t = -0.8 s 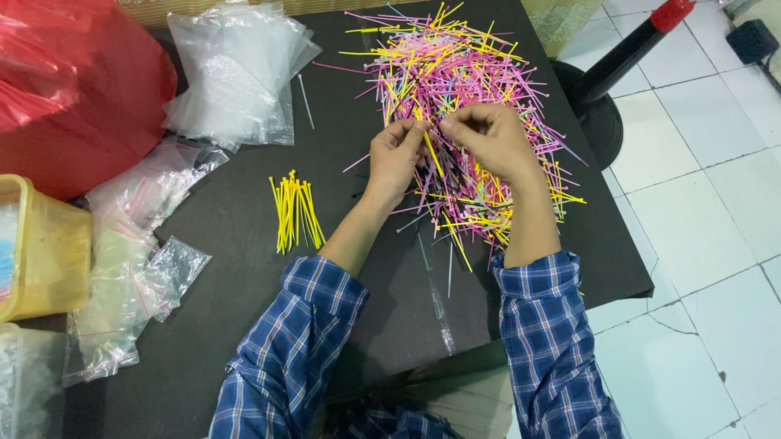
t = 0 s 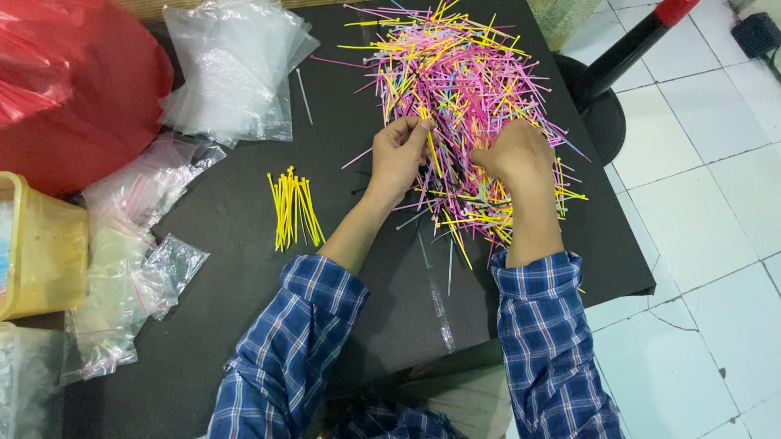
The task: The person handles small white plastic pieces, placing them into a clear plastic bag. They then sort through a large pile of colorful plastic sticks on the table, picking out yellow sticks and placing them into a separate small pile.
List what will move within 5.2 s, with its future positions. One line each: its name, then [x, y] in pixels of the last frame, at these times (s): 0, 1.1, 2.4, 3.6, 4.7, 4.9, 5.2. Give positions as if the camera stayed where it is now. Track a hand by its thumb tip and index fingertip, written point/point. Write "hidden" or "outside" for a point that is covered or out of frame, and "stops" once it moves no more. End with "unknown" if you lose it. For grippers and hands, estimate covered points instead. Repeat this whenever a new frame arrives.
bunch of yellow plastic sticks: [428, 133] [433, 142] [432, 130] [447, 125] [402, 111] [420, 119] [447, 130]
left hand: [427, 121]/[436, 123] [428, 128]/[435, 131] [430, 123]/[440, 128] [445, 130]/[449, 123] [399, 102]/[414, 101] [420, 110]/[433, 112] [447, 131]/[465, 137]
right hand: [470, 163]/[497, 159] [463, 134]/[466, 142] [462, 138]/[462, 141] [454, 142]/[443, 145] [460, 163]/[464, 159] [459, 113]/[458, 105] [446, 105]/[443, 104]

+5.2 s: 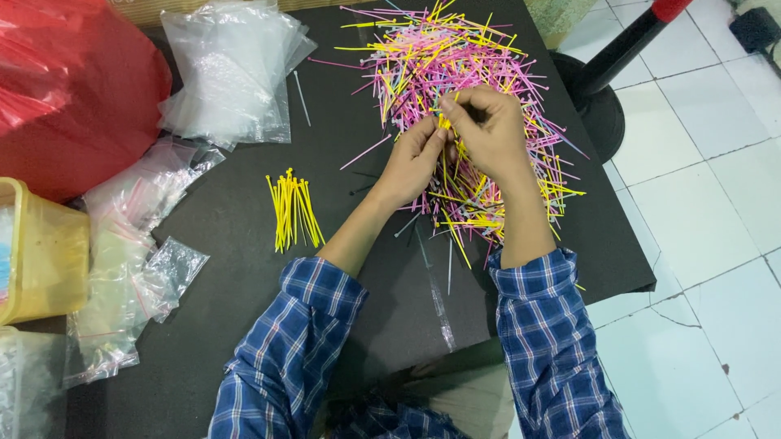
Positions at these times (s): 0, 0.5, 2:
bunch of yellow plastic sticks: [443, 127] [432, 114] [406, 101]
left hand: [444, 129]/[461, 134] [428, 115]/[449, 120] [407, 102]/[433, 100]
right hand: [441, 102]/[438, 101] [471, 73]/[460, 80] [415, 128]/[407, 141]

